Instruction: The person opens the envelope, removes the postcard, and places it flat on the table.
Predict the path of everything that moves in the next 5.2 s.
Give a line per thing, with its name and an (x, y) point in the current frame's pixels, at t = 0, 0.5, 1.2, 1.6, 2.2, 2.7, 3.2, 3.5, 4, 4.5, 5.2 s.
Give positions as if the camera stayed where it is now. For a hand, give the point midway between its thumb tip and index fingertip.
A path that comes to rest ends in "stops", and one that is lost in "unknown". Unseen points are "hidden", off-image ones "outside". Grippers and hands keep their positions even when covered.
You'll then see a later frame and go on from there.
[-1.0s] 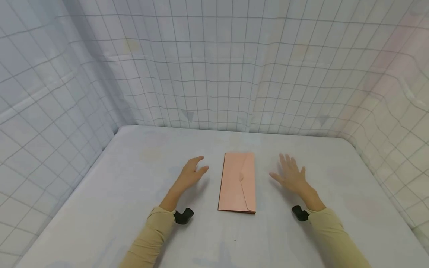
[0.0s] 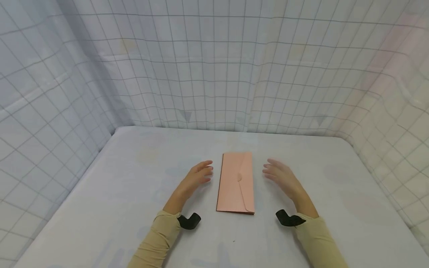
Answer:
left hand: (205, 166) (209, 171) (211, 171) (211, 171) (213, 171) (216, 173) (220, 174) (220, 173) (219, 170) stops
right hand: (261, 163) (250, 170) (248, 172) (245, 175) (245, 177) (245, 174) (246, 166) (245, 165) (240, 167) stops

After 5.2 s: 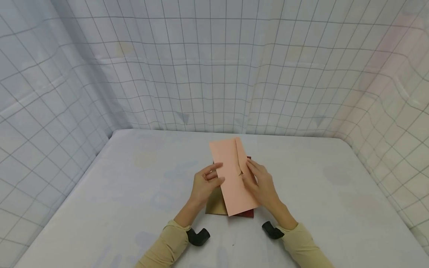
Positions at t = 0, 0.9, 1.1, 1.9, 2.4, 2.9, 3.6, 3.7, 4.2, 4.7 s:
right hand: (237, 168) (242, 163) (243, 162) (254, 160) (253, 159) (250, 164) (246, 169) (245, 170) stops

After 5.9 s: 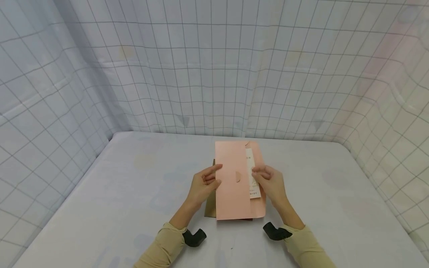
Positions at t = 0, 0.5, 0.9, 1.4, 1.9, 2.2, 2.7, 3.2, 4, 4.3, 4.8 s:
pink envelope: (235, 180) (233, 180) (231, 178) (230, 178) (228, 178) (226, 177) (225, 177) (222, 176) (213, 171) (208, 170) (196, 168)
white printed postcard: (252, 173) (251, 174) (251, 173) (250, 172) (250, 172) (249, 172) (250, 171) (251, 170) (257, 166) (260, 165) (265, 164)
left hand: (215, 174) (213, 173) (211, 172) (210, 171) (208, 171) (207, 171) (205, 170) (201, 170) (191, 165) (187, 164) (175, 163)
right hand: (246, 172) (246, 172) (248, 172) (249, 171) (250, 171) (251, 170) (253, 169) (256, 168) (263, 166) (265, 165) (271, 164)

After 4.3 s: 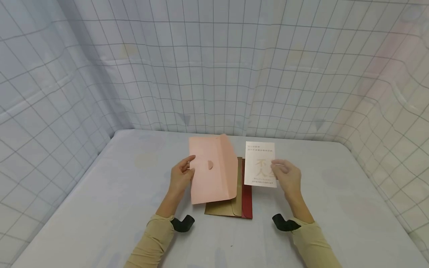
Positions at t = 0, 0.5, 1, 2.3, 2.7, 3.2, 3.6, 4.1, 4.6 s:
pink envelope: (209, 168) (197, 166) (189, 166) (176, 167) (174, 167) (171, 170) (169, 170) stops
white printed postcard: (260, 164) (265, 163) (271, 161) (289, 161) (292, 162) (297, 163) (297, 165) (298, 168) (297, 172)
left hand: (188, 162) (176, 161) (167, 160) (154, 162) (151, 163) (148, 165) stops
right hand: (265, 164) (271, 163) (277, 162) (294, 164) (297, 164) (302, 165) (302, 166) (303, 170) (303, 173)

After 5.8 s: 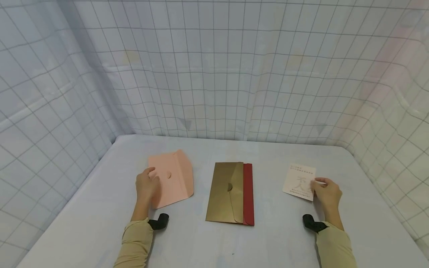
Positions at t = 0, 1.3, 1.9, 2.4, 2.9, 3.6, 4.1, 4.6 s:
left hand: (147, 172) (155, 169) (163, 169) (173, 169) (180, 170) (189, 171) (195, 174) (198, 175)
right hand: (307, 181) (313, 174) (304, 170) (298, 169) (293, 169) (284, 169) (278, 169) (271, 171)

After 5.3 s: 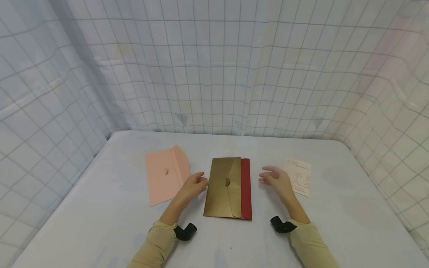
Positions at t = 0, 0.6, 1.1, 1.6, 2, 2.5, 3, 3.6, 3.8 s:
gold envelope: (224, 187) (224, 187) (230, 187) (227, 187) (229, 185) (229, 184) (227, 181) stops
left hand: (199, 176) (199, 180) (202, 179) (205, 179) (204, 179) (204, 179) (207, 176) (211, 175) (212, 175)
right hand: (256, 171) (244, 178) (240, 182) (235, 183) (237, 181) (237, 181) (237, 180) (235, 178) (234, 179)

